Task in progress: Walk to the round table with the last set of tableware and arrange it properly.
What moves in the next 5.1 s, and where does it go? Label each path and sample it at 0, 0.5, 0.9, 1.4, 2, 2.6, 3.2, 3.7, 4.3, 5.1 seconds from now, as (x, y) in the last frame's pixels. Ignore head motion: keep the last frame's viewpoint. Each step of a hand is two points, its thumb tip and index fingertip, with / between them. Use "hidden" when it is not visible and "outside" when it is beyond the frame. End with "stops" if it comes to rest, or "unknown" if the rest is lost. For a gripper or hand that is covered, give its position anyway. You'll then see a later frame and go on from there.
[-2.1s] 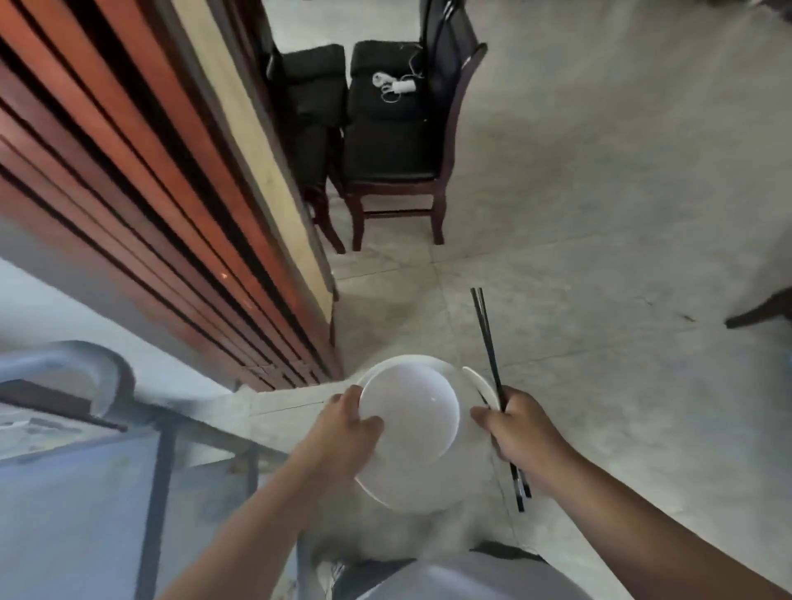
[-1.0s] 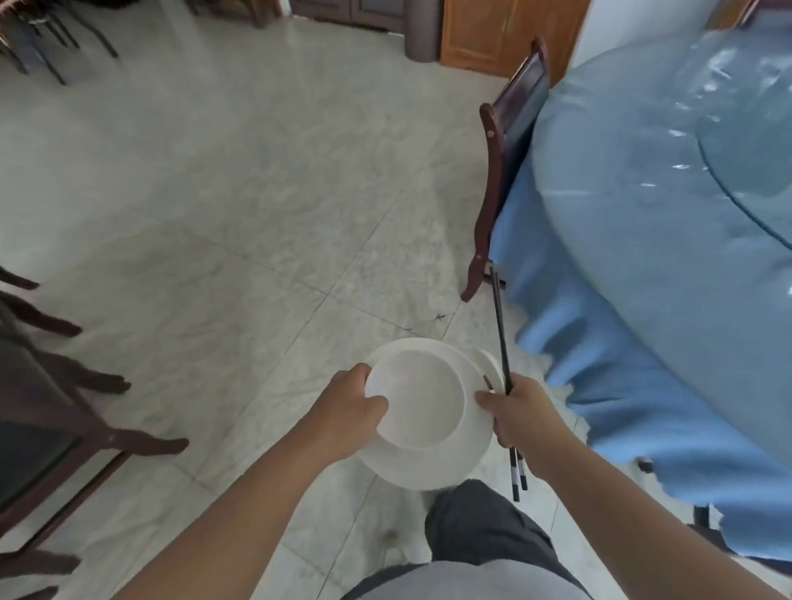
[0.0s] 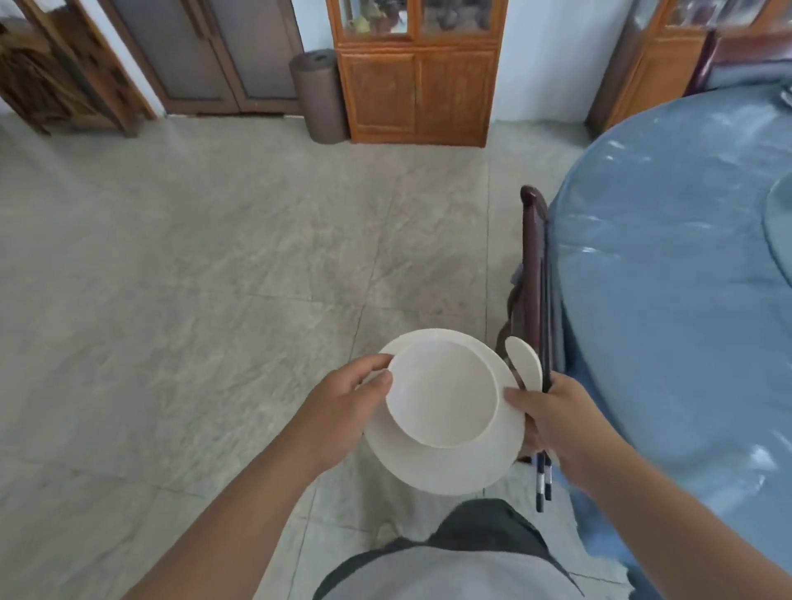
white plate: (443, 412) (517, 244) (589, 247) (622, 294) (639, 280) stops
white bowl: (442, 392) (527, 199) (608, 204) (647, 255) (667, 240) (669, 222) stops
white soup spoon: (527, 369) (597, 171) (672, 178) (702, 225) (724, 188) (717, 157) (683, 190) (688, 196) stops
pair of black chopsticks: (544, 386) (610, 256) (665, 283) (662, 332) (675, 311) (699, 299) (654, 316) (651, 312) (646, 300) (644, 307)
left hand: (388, 371)/(405, 353) (498, 181)/(516, 181) (597, 186)/(605, 200) (634, 254)/(641, 259) (660, 249)/(678, 249) (663, 261)/(654, 265) (637, 258)/(645, 257) (592, 300)/(588, 305) (589, 289)/(584, 285) (626, 261)/(628, 266)
right hand: (505, 395)/(503, 390) (569, 262)/(573, 266) (631, 279)/(627, 283) (646, 330)/(645, 325) (657, 302)/(651, 306) (672, 287)/(673, 285) (662, 296)/(641, 316) (645, 319)/(643, 311) (617, 313)/(616, 311) (620, 312)/(622, 315)

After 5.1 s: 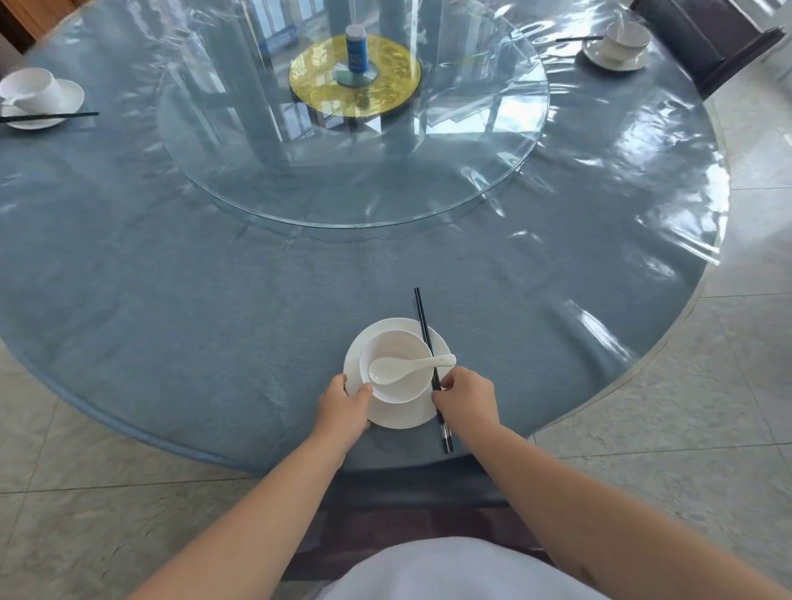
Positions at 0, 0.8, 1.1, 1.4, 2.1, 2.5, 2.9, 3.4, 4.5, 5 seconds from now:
left hand: (366, 382)/(359, 374) (373, 379)/(362, 374) (377, 363)/(353, 336) (397, 383)/(367, 335) (405, 393)/(379, 335) (407, 394)/(380, 338) (406, 395)/(379, 337) (408, 397)/(378, 338) (626, 463)/(612, 372) outside
right hand: (442, 396)/(442, 393) (444, 386)/(451, 387) (468, 356)/(469, 348) (450, 395)/(458, 386) (442, 391)/(450, 401) (442, 389)/(454, 401) (467, 350)/(464, 353) (458, 354)/(456, 351) (676, 493)/(716, 433) outside

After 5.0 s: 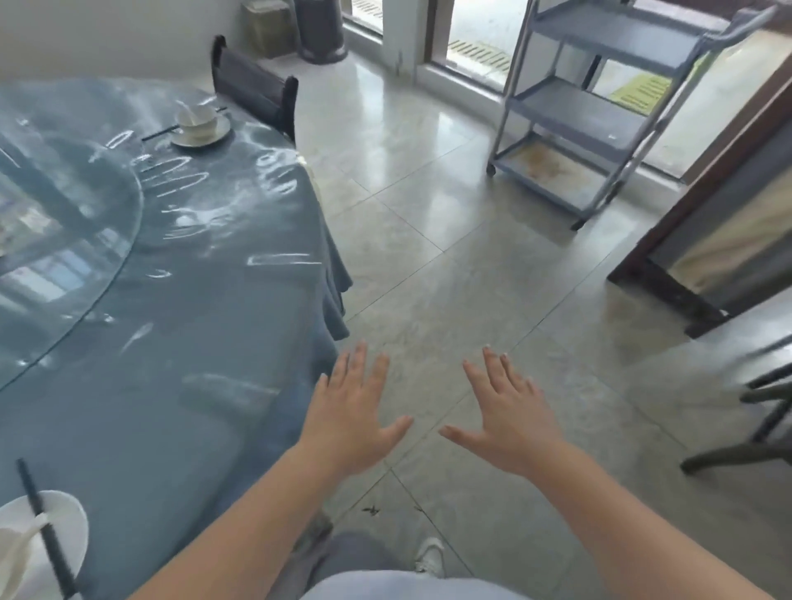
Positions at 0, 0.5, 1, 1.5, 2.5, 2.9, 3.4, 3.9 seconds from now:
pair of black chopsticks: (176, 127) (176, 127) (176, 127) (176, 127) (176, 127) (176, 127) (191, 130) (191, 133)
left hand: (408, 412)/(380, 347) (422, 282)/(399, 243) (398, 137)/(378, 113) (359, 43)/(334, 34) (228, 74)/(208, 91) (219, 102)/(199, 113) (212, 112)/(186, 121) (214, 113)/(190, 124)
right hand: (441, 424)/(470, 352) (450, 288)/(470, 251) (419, 141)/(431, 124) (370, 42)/(368, 32) (228, 70)/(197, 78) (228, 101)/(198, 108) (228, 108)/(202, 119) (227, 107)/(209, 115)

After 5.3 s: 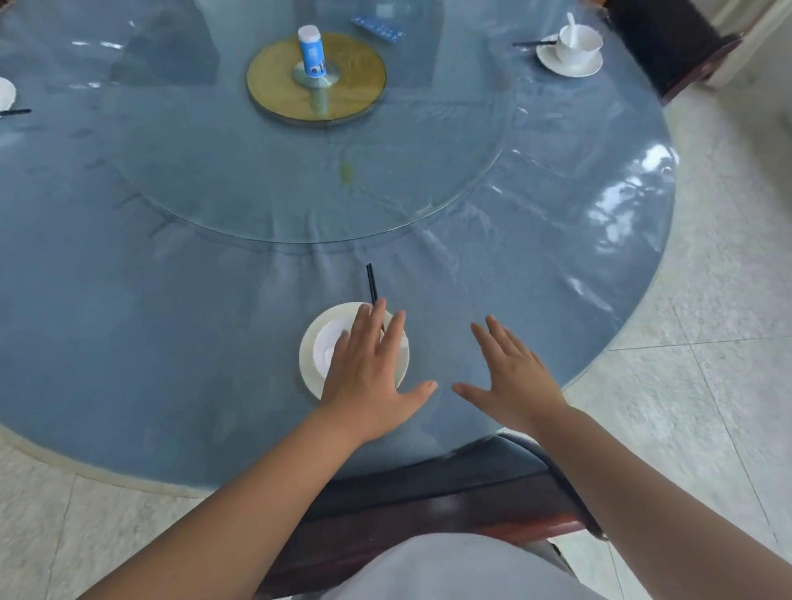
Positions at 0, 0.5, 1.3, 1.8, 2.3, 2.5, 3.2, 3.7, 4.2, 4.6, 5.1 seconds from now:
pair of black chopsticks: (544, 43) (544, 43) (544, 43) (544, 43) (544, 43) (544, 43) (544, 43) (544, 43) (561, 47) (562, 47) (576, 26)
left hand: (432, 381)/(399, 311) (745, 463)/(724, 376) outside outside outside outside outside (650, 7)/(625, 10) (606, 39)/(579, 38) (602, 38)/(575, 42) (600, 42)/(573, 38)
right hand: (454, 381)/(476, 320) (767, 491)/outside outside outside outside outside outside (633, 17)/(599, 11) (609, 44)/(579, 46) (606, 45)/(580, 49) (586, 17)/(566, 12)

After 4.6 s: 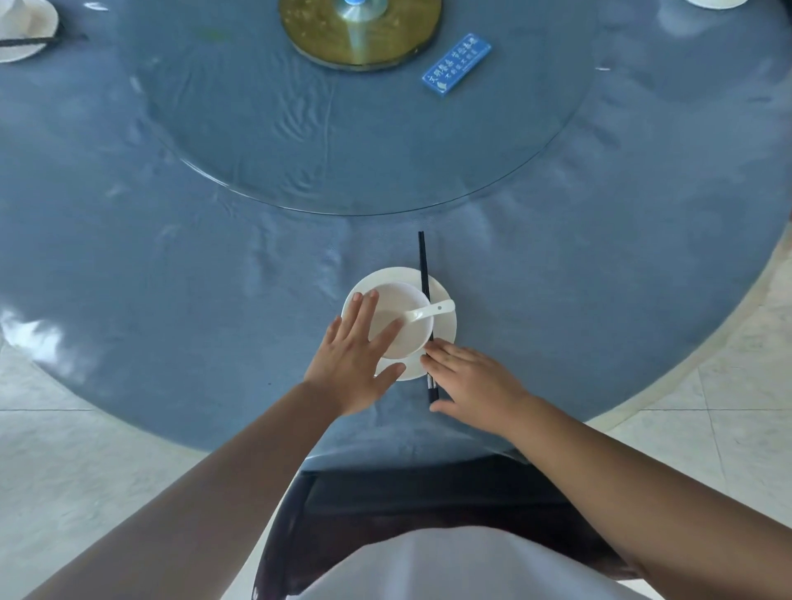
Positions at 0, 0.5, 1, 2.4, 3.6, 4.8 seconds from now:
left hand: (399, 362)/(398, 316) (394, 359)/(375, 289) (394, 359)/(369, 284) outside outside outside
right hand: (429, 402)/(422, 349) (449, 339)/(458, 299) (437, 320)/(441, 316) outside outside outside

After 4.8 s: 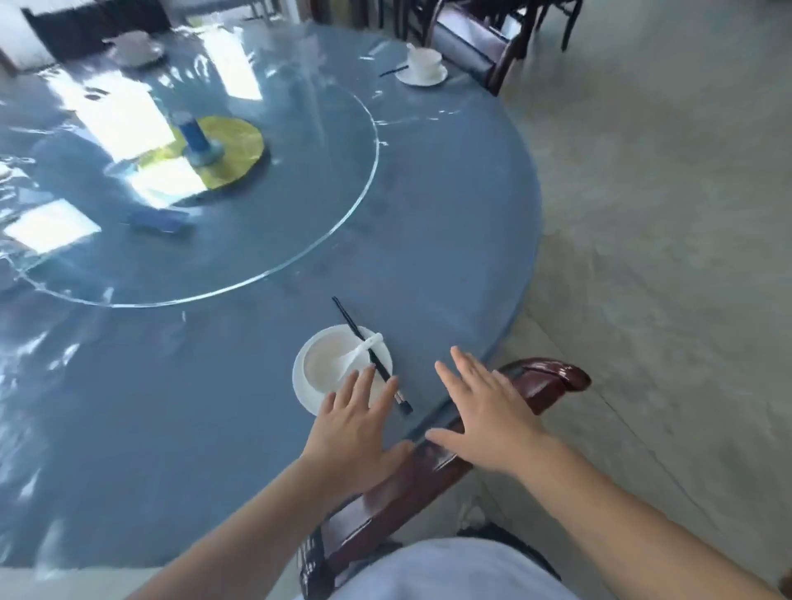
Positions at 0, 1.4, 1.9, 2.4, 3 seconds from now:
left hand: (410, 438)/(393, 371) (354, 391)/(319, 337) (358, 399)/(318, 342) (355, 391)/(312, 339) (355, 391)/(310, 339)
right hand: (427, 427)/(441, 355) (395, 415)/(365, 370) (404, 417)/(375, 372) (378, 343)/(370, 321) (379, 341)/(379, 339)

